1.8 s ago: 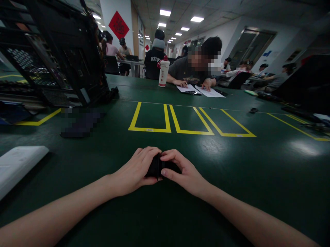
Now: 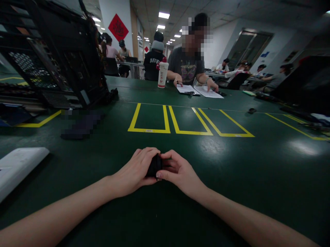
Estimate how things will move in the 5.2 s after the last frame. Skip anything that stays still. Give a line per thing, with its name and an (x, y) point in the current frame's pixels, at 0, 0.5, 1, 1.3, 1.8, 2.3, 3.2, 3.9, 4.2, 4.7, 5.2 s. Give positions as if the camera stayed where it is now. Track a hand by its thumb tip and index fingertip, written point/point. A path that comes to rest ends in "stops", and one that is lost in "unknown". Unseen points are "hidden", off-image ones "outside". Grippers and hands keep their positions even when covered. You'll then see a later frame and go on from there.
right hand: (162, 176)/(164, 160) (164, 170)/(164, 161) (164, 173)/(163, 163) (164, 175)/(164, 163) (164, 168)/(163, 157) (164, 168)/(162, 163) (164, 169)/(161, 159) (164, 169)/(162, 158) (163, 174)/(164, 163) stops

